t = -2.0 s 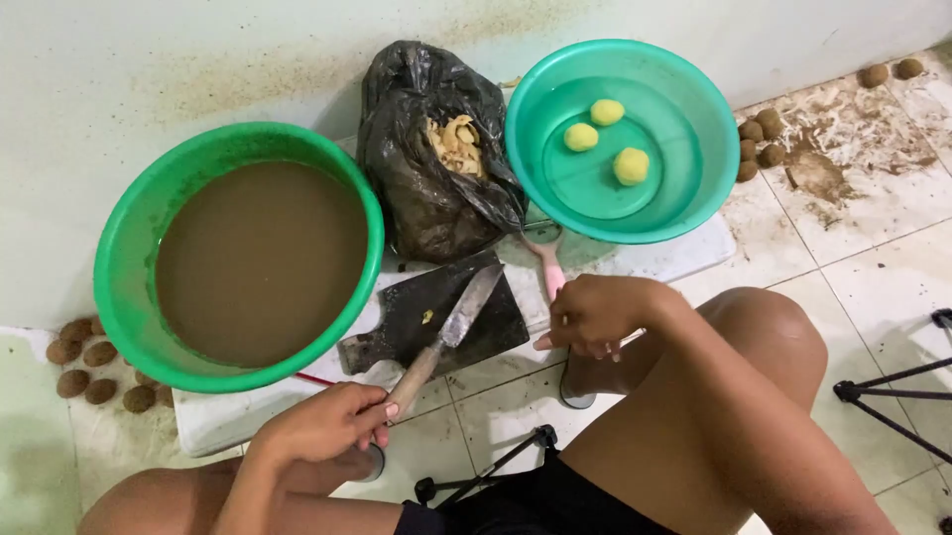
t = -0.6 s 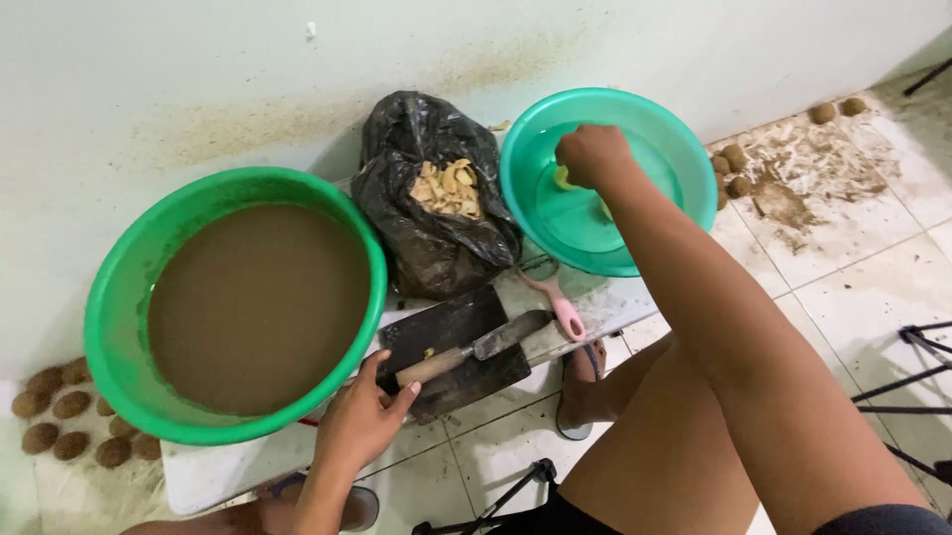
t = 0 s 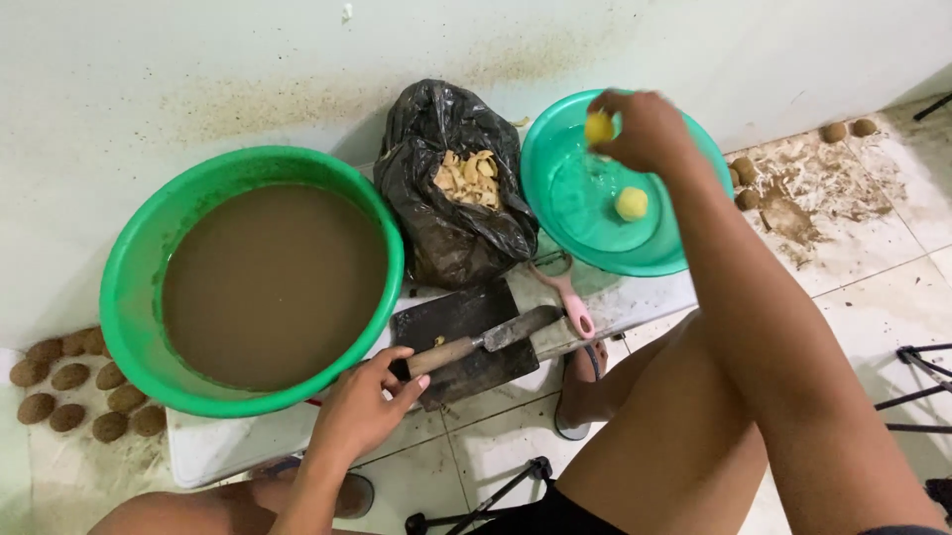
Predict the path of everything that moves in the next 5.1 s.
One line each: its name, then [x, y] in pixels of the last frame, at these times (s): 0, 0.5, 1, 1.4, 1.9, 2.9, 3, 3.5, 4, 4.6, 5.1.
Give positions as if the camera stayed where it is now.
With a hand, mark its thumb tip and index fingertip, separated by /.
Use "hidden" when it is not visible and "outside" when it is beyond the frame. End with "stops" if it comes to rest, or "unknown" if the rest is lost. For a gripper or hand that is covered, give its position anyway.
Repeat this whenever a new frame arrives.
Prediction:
knife with wooden handle: [479, 340] [482, 345] [482, 350] [479, 353] [478, 356] [477, 365] stops
peeled yellow potato: [598, 129] [604, 172] [606, 164] [594, 175] [638, 115] [604, 196] [562, 210] [418, 350] [422, 346] [423, 345] [428, 352]
left hand: [419, 383]/[407, 357] [427, 376]/[423, 352] [436, 373]/[434, 348] [437, 371]/[436, 349] [438, 376]/[437, 350] [429, 370]/[430, 346] [432, 373]/[435, 349] [436, 356]/[411, 321] [437, 356]/[411, 326] [437, 347]/[412, 337] [444, 356]/[416, 341]
right hand: [599, 152]/[596, 109] [599, 177]/[612, 135] [602, 186]/[612, 140] [590, 193]/[603, 151] [624, 127]/[654, 92] [599, 204]/[613, 173] [568, 228]/[572, 177] [430, 369]/[415, 330] [459, 332]/[453, 310] [453, 285]/[449, 282] [482, 180]/[484, 154]

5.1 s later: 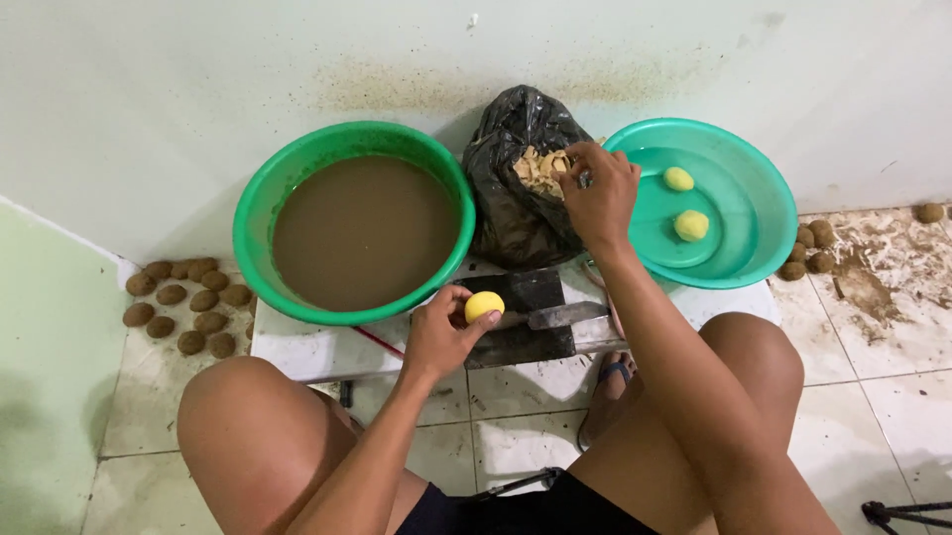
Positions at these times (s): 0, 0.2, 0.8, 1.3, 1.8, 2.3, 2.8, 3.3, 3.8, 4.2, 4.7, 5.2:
knife with wooden handle: [528, 318] [528, 318] [530, 284] [574, 336] [549, 360] [537, 346] [531, 334] stops
peeled yellow potato: [483, 308] [479, 294] [475, 291] [502, 303] [503, 303] [508, 305] [509, 302] [515, 301] stops
left hand: [496, 316]/[472, 302] [491, 305]/[465, 286] [464, 289]/[483, 279] [509, 321]/[502, 292] [503, 323]/[494, 293] [506, 322]/[500, 291] [508, 318]/[502, 288] [508, 316]/[500, 295] [506, 315]/[498, 294] [507, 314]/[500, 294] [510, 315]/[502, 293] [518, 314]/[508, 288]
right hand: [558, 179]/[566, 154] [531, 229]/[534, 223] [545, 285]/[556, 278] [619, 363]/[634, 358] [567, 413]/[569, 377] [542, 375]/[551, 354] [534, 372]/[545, 347] [534, 374]/[545, 345] [533, 374]/[544, 347] [533, 377]/[546, 349] [532, 375]/[543, 347] [529, 364]/[544, 341]

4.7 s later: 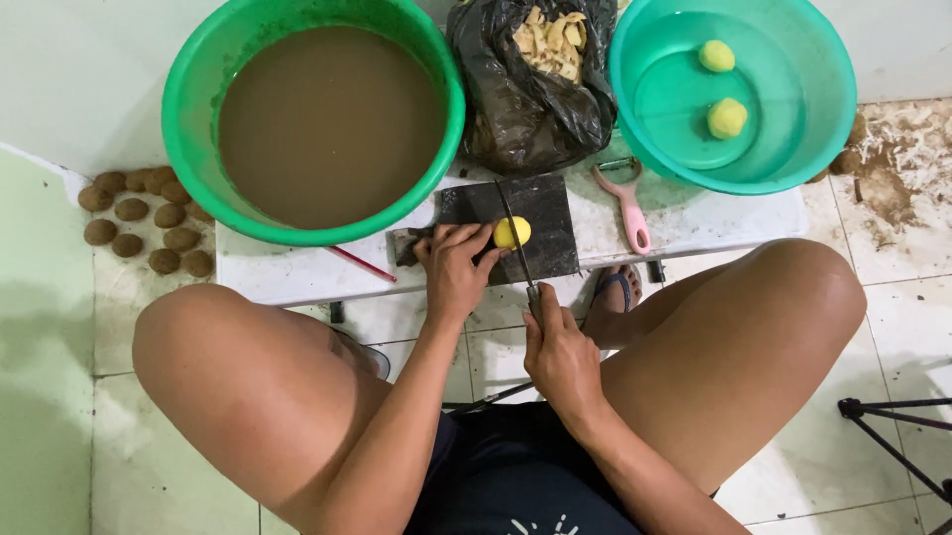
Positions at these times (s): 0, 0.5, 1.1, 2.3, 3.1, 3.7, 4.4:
knife with wooden handle: [527, 275] [525, 269] [536, 300] [541, 298] [578, 288] [576, 292] [532, 296]
peeled yellow potato: [512, 232] [513, 234] [494, 234] [486, 242] stops
left hand: [504, 250]/[494, 225] [512, 250]/[501, 220] [499, 247]/[486, 221] [503, 233]/[500, 233] [555, 19]/[534, 38] [530, 18]/outside [478, 252]/[467, 236]
right hand: [528, 317]/[542, 285] [525, 305]/[543, 277] [536, 340]/[551, 307] [551, 339]/[553, 308] [581, 332]/[585, 304] [577, 332]/[581, 304] [536, 334]/[547, 306]

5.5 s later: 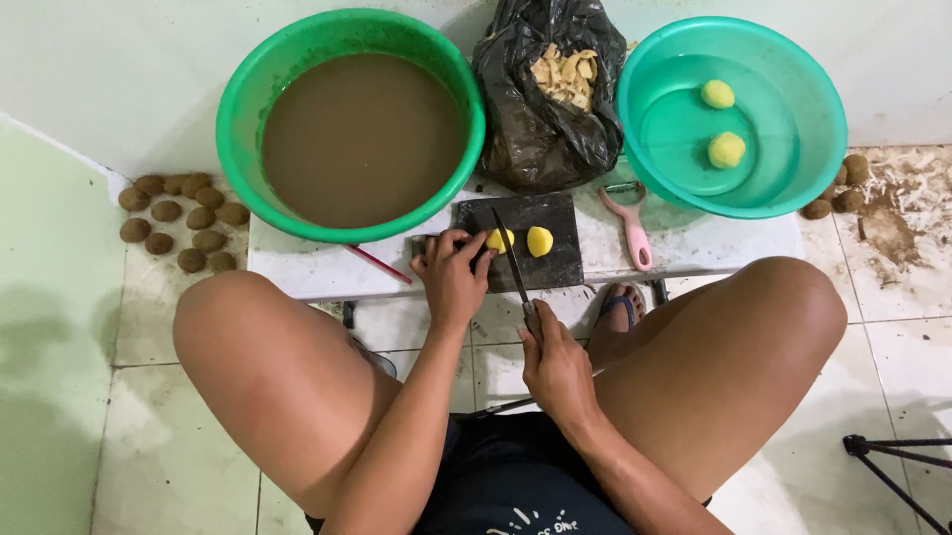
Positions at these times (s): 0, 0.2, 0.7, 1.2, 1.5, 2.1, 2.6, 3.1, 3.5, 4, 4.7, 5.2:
knife with wooden handle: [522, 293] [523, 294] [520, 293] [518, 294] [519, 299] [530, 323] [580, 322] [547, 306] [530, 296] [518, 292] stops
left hand: [491, 250]/[485, 235] [492, 251]/[484, 236] [472, 258]/[501, 215] [482, 256]/[499, 221] [487, 255]/[492, 233] [489, 261]/[490, 234] [528, 250]/[483, 238] [504, 260]/[493, 230] [495, 254]/[490, 233] stops
right hand: [524, 331]/[536, 301] [523, 330]/[536, 301] [518, 332]/[534, 301] [516, 333]/[533, 304] [518, 336]/[534, 308] [535, 366]/[552, 331] [580, 364]/[596, 332] [548, 341]/[560, 312] [530, 333]/[543, 303] [517, 330]/[531, 300] stops

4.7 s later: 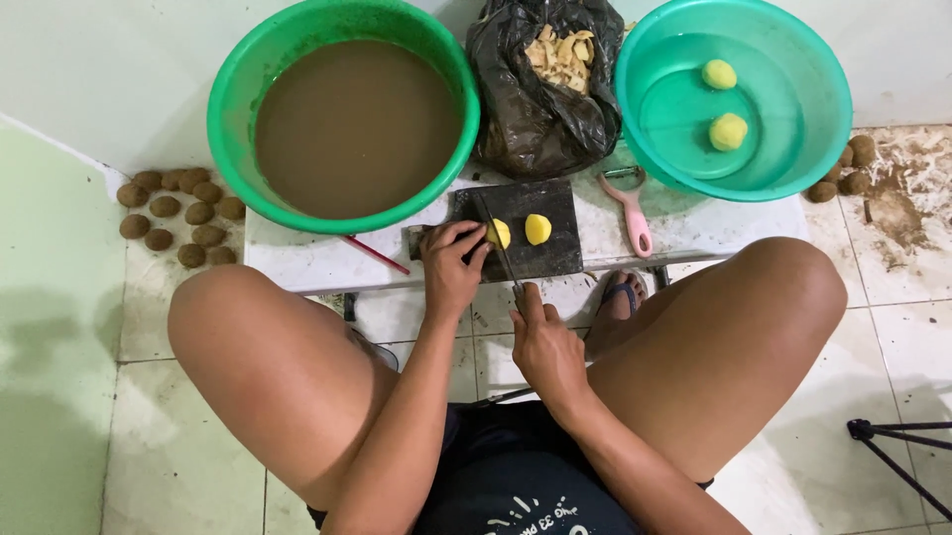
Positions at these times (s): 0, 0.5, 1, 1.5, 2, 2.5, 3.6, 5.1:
knife with wooden handle: [513, 278] [514, 284] [525, 312] [530, 292] [546, 293] [548, 295] [560, 292] [542, 281]
peeled yellow potato: [498, 233] [497, 236] [499, 239] [497, 240] [500, 237] [479, 204] stops
peeled potato half: [537, 229] [537, 229] [537, 229] [537, 229] [537, 229] [537, 229] [517, 233] [525, 232]
left hand: [488, 242]/[487, 224] [491, 244]/[486, 223] [490, 249]/[487, 226] [513, 261]/[489, 219] [510, 254]/[505, 214] [490, 218]/[481, 189] [524, 247]/[512, 221] [509, 243]/[515, 209]
right hand: [514, 314]/[531, 286] [514, 320]/[532, 290] [528, 353]/[545, 317] [528, 326]/[539, 297] [548, 328]/[557, 301] [548, 332]/[556, 305] [562, 323]/[567, 304] [540, 320]/[555, 291]

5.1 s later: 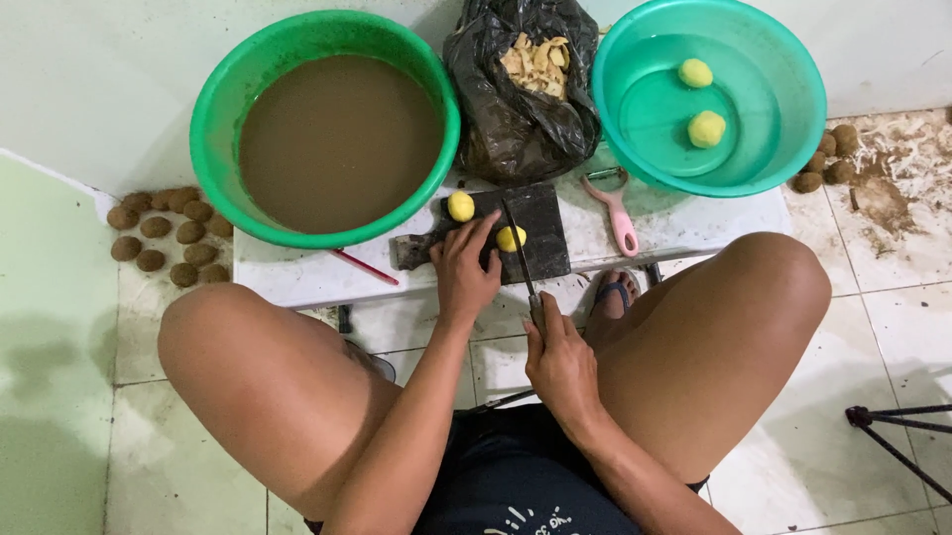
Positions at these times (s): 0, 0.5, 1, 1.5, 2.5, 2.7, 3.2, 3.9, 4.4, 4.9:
knife with wooden handle: [530, 285] [528, 287] [527, 286] [532, 300] [554, 289] [551, 291] [541, 292] [542, 297] [534, 283] [529, 285]
left hand: [496, 249]/[499, 215] [488, 253]/[510, 211] [502, 257]/[508, 214] [504, 252]/[497, 226] [532, 253]/[508, 232] [523, 256]/[510, 228] [510, 253]/[504, 229] [508, 253]/[509, 229] [503, 252]/[500, 236] [501, 249]/[499, 234]
right hand: [528, 324]/[543, 295] [527, 323]/[542, 293] [525, 324]/[543, 294] [533, 334]/[547, 307] [554, 319]/[563, 299] [552, 321]/[560, 302] [543, 327]/[554, 297] [540, 335]/[555, 306] [532, 323]/[544, 290] [525, 325]/[539, 293]

